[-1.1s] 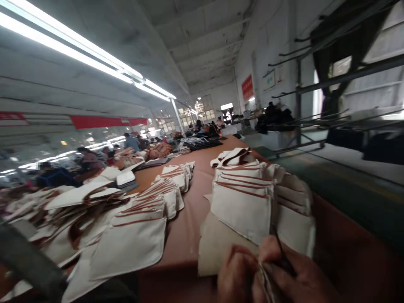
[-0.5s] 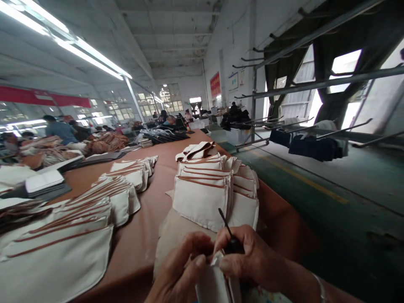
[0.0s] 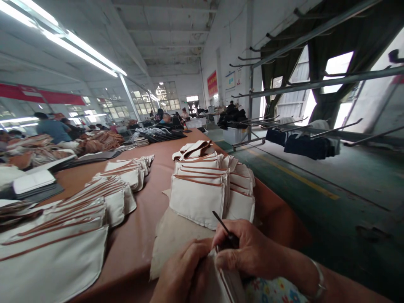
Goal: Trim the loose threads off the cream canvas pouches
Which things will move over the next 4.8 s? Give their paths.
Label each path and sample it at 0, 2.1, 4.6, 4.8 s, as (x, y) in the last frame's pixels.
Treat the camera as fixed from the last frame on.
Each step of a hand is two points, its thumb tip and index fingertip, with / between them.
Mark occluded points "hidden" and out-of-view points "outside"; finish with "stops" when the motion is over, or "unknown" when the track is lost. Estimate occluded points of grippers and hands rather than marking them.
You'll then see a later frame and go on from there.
black thread snips: (227, 233) hidden (252, 220) (245, 234)
cream canvas pouch with brown trim: (222, 283) (222, 295) (226, 257) (210, 271)
right hand: (217, 270)/(216, 251) (229, 274)/(225, 279) (245, 242)/(249, 239) (239, 253)/(243, 247)

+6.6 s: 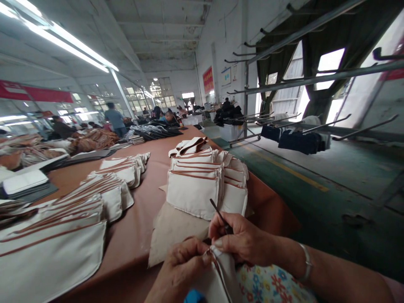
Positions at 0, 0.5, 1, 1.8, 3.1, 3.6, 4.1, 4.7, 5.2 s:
black thread snips: (224, 223) (222, 230) (232, 278) (224, 238) (190, 233) (204, 185) (211, 162) (205, 169) (201, 172)
cream canvas pouch with brown trim: (218, 279) (221, 281) (212, 284) (222, 282) (169, 256) (146, 214) hidden hidden hidden
cream canvas pouch with brown trim: (193, 194) (193, 194) (193, 194) (193, 194) (193, 194) (193, 194) (173, 189) (182, 184) (182, 203)
left hand: (213, 259)/(210, 267) (220, 254)/(217, 270) (215, 247)/(215, 268) (217, 258)/(211, 279) unknown
right hand: (216, 248)/(214, 240) (221, 255)/(218, 253) (228, 267)/(224, 272) (221, 262)/(230, 263) (171, 269)/(172, 241) (156, 188)/(162, 183) (202, 162)/(202, 164) (203, 176)/(203, 173) (199, 178)/(200, 173)

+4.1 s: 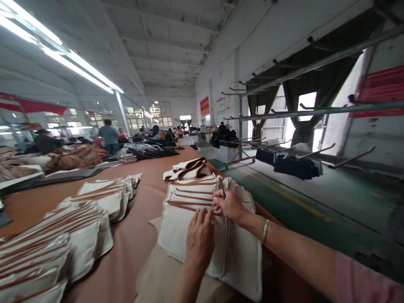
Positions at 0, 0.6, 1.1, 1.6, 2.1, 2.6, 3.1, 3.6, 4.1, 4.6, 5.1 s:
black thread snips: (223, 194) (214, 201) (210, 205) outside outside (256, 301) outside (253, 300) outside outside outside
cream canvas pouch with brown trim: (183, 236) (196, 228) (215, 281) hidden hidden hidden hidden hidden hidden hidden hidden
left hand: (209, 231)/(213, 218) (215, 232)/(216, 238) unknown
right hand: (214, 194)/(213, 197) (212, 211)/(211, 206) (209, 214)/(209, 207) outside outside outside outside outside outside outside outside

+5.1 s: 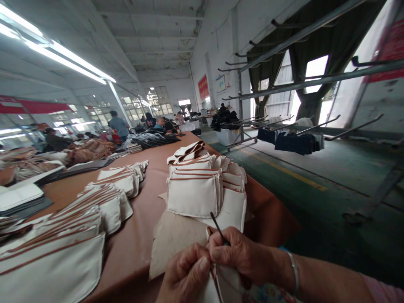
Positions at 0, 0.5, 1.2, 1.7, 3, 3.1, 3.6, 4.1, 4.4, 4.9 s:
black thread snips: (222, 235) (227, 230) (233, 212) (215, 235) (226, 225) (224, 224) (224, 222) (221, 258) (230, 281) (233, 231)
cream canvas pouch with brown trim: (220, 284) (218, 278) (232, 273) (210, 286) (220, 272) (220, 273) (226, 274) (221, 281) (222, 285) (229, 283)
left hand: (209, 259)/(204, 279) (199, 267)/(201, 283) (182, 283)/(172, 292) (211, 249)/(202, 263) (217, 255)/(219, 262) (216, 251)/(215, 262) (209, 244)/(209, 258) (216, 239)/(213, 262) (227, 250)/(228, 268) (219, 258)/(211, 272)
right hand: (212, 257)/(218, 263) (217, 248)/(222, 255) (230, 243)/(230, 237) (205, 266)/(203, 252) (218, 241)/(226, 247) (215, 246)/(222, 244) (223, 248)/(217, 242) (227, 257)/(223, 258) (226, 261)/(226, 261) (224, 249)/(228, 254)

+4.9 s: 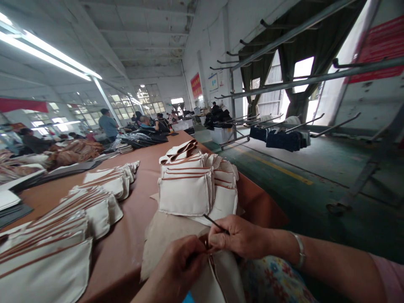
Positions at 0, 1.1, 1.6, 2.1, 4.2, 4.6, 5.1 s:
black thread snips: (220, 227) (210, 211) (151, 237) (202, 155) (198, 221) (202, 228) (205, 220)
cream canvas pouch with brown trim: (216, 279) hidden (141, 247) hidden hidden hidden hidden
cream canvas pouch with brown trim: (184, 196) (184, 196) (184, 196) (177, 198) (196, 274) (198, 275) (206, 267)
right hand: (211, 246)/(216, 250) (196, 241)/(195, 222) (145, 260)/(151, 248) (192, 156)/(192, 157) (189, 252)/(179, 243) (192, 253)/(193, 249) (198, 238)/(200, 240)

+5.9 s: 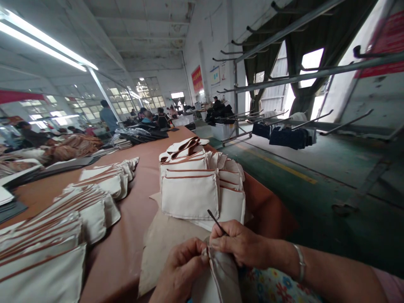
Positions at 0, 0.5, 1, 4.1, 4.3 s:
black thread snips: (222, 230) (221, 229) hidden (224, 210) hidden
cream canvas pouch with brown trim: (216, 278) (223, 279) (223, 291) (198, 235) (209, 239)
left hand: (211, 256)/(207, 262) (212, 252)/(211, 265) (216, 253)/(211, 272) unknown
right hand: (209, 242)/(216, 249) (216, 254)/(215, 252) (227, 268)/(224, 275) (217, 224)/(212, 219) (223, 222)/(215, 213)

